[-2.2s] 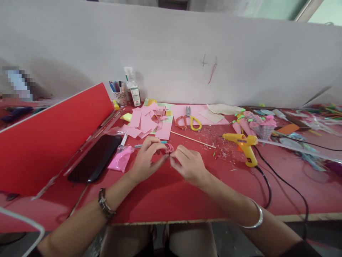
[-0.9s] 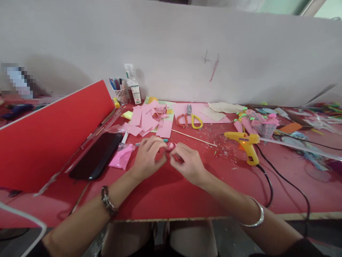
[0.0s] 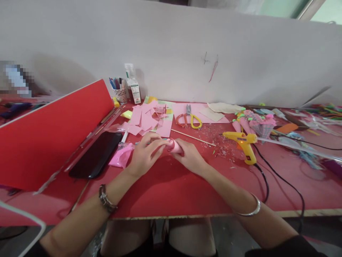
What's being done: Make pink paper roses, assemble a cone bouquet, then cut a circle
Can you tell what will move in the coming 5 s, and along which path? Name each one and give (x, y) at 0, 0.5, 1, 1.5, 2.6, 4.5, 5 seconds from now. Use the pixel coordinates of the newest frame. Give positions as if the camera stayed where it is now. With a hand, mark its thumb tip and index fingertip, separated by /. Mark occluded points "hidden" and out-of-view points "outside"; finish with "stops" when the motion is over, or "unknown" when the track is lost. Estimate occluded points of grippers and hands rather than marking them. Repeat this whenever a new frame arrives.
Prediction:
pink rolled paper cone: (174, 146) (173, 147) (169, 158) (168, 160) (160, 143) (161, 148) (161, 148)
left hand: (163, 145)/(169, 144) (167, 153)/(169, 140) (177, 163)/(176, 150) (179, 164)/(177, 153) (167, 148)/(161, 151) unknown
right hand: (172, 152)/(170, 148) (167, 155)/(166, 150) (165, 162)/(162, 154) (164, 165)/(161, 159) (172, 156)/(164, 155) (173, 153)/(167, 157) (172, 154)/(165, 157)

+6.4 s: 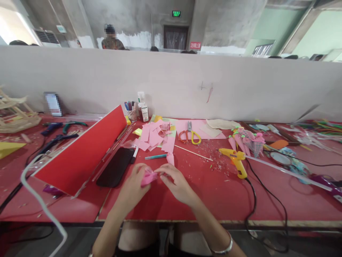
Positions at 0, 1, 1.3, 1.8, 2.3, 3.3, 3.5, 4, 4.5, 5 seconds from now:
plastic bag of pink clay: (149, 178) (155, 184) (152, 180) (159, 183) (161, 183) (161, 188) (160, 197) (162, 200) (165, 195) (164, 198)
left hand: (143, 182)/(149, 172) (157, 189)/(160, 185) (157, 182)/(157, 179) (164, 185)/(162, 180) (166, 184)/(165, 183) (160, 195)/(166, 172) (157, 203)/(169, 176) (158, 202)/(171, 179) (163, 191)/(172, 180) (158, 193)/(169, 181)
right hand: (161, 176)/(154, 175) (167, 179)/(162, 182) (176, 172)/(175, 171) (166, 179)/(165, 182) (167, 178)/(164, 181) (164, 190)/(159, 185) (166, 196)/(159, 190) (166, 199)/(162, 193) (169, 194)/(165, 191) (162, 204)/(157, 202)

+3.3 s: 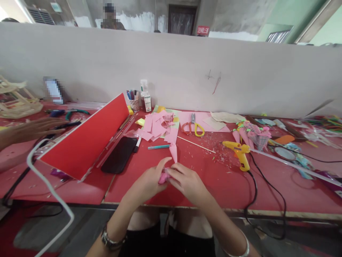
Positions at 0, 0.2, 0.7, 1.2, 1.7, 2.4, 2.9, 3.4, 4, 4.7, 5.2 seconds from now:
plastic bag of pink clay: (164, 176) (163, 184) (165, 188) (168, 183) (167, 186) (163, 185) (164, 176) (165, 177) (164, 176) (153, 164) (165, 170)
small lump of pink clay: hidden hidden hidden hidden hidden hidden (181, 165) (175, 171) stops
left hand: (163, 183)/(169, 161) (160, 189)/(171, 166) (161, 188)/(174, 168) (166, 179)/(174, 169) (161, 181)/(172, 170) (167, 185)/(170, 179) (164, 180)/(169, 167) (168, 173)/(167, 177) (170, 173)/(165, 179) (156, 153)/(152, 162) (165, 160)/(169, 156)
right hand: (167, 178)/(162, 174) (169, 183)/(162, 178) (169, 186)/(164, 181) (172, 182)/(167, 179) (165, 191)/(160, 189) (164, 193)/(164, 193) (186, 162)/(184, 170) (178, 170)/(180, 167) (172, 176)/(168, 175) (180, 169)/(175, 170) (165, 175)/(159, 163)

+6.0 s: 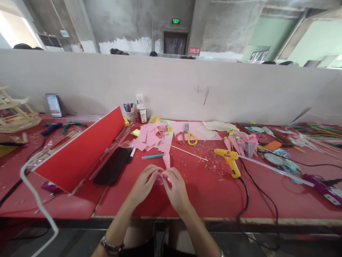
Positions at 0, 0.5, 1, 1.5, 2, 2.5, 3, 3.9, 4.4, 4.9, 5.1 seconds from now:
plastic bag of pink clay: (160, 178) (158, 180) (157, 178) (157, 177) (157, 176) (157, 180) (154, 173) (153, 163) (142, 158) (152, 160) (152, 160)
small lump of pink clay: (168, 179) hidden hidden hidden (169, 182) (166, 186) (168, 174) (170, 162) (172, 152) (169, 154) (170, 155)
left hand: (157, 171)/(162, 174) (152, 177)/(153, 183) (155, 174)/(155, 180) (158, 172)/(157, 178) (160, 171)/(159, 177) (157, 176)/(159, 177) (151, 177)/(156, 167) (156, 165)/(159, 154) (160, 155)/(162, 150) (173, 153)/(171, 157) (172, 155)/(169, 160)
right hand: (164, 176)/(158, 177) (162, 178)/(155, 179) (161, 179)/(156, 180) (162, 175)/(157, 175) (163, 178)/(158, 176) (162, 185)/(155, 183) (160, 175)/(153, 173) (166, 154)/(165, 157) (167, 154)/(165, 150) (168, 157)/(165, 155) (167, 157)/(166, 159)

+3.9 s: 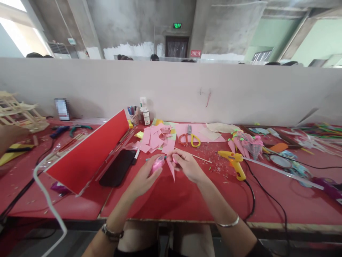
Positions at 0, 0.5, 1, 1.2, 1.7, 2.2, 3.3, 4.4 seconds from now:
plastic bag of pink clay: (158, 165) (146, 160) stops
small lump of pink clay: (174, 163) (175, 154) (173, 156) (174, 157) (159, 151) (158, 148) (157, 147) (163, 158)
left hand: (160, 166)/(163, 156) (164, 158)/(165, 152) (176, 155)/(175, 159) (176, 157)/(173, 162) (163, 145)/(158, 154) (159, 146)/(158, 148) (162, 145)/(162, 146) (166, 161)/(163, 159)
right hand: (170, 156)/(169, 159) (171, 156)/(168, 152) (172, 159)/(169, 157) (171, 159)/(170, 161) (192, 141)/(192, 141) (186, 146)/(185, 146) (185, 148)/(182, 151) (179, 154)/(177, 155)

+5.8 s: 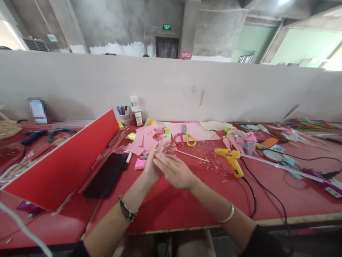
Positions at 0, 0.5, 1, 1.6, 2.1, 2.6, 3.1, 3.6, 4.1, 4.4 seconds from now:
small lump of pink clay: hidden hidden hidden hidden (170, 189) (160, 197) hidden hidden hidden (157, 193)
left hand: (154, 142)/(170, 145) (147, 165)/(165, 151) (144, 177)/(147, 163) (165, 177)/(173, 164) (153, 175)/(166, 160) (131, 173)/(156, 156) (143, 184)/(153, 166) (143, 176)/(154, 159) unknown
right hand: (164, 171)/(151, 163) (146, 187)/(142, 160) (139, 224)/(143, 170) (152, 207)/(155, 162) (150, 206)/(155, 164) (145, 222)/(151, 173) (146, 222)/(143, 184) (146, 228)/(141, 188) (156, 211)/(154, 184) (158, 205)/(153, 189)

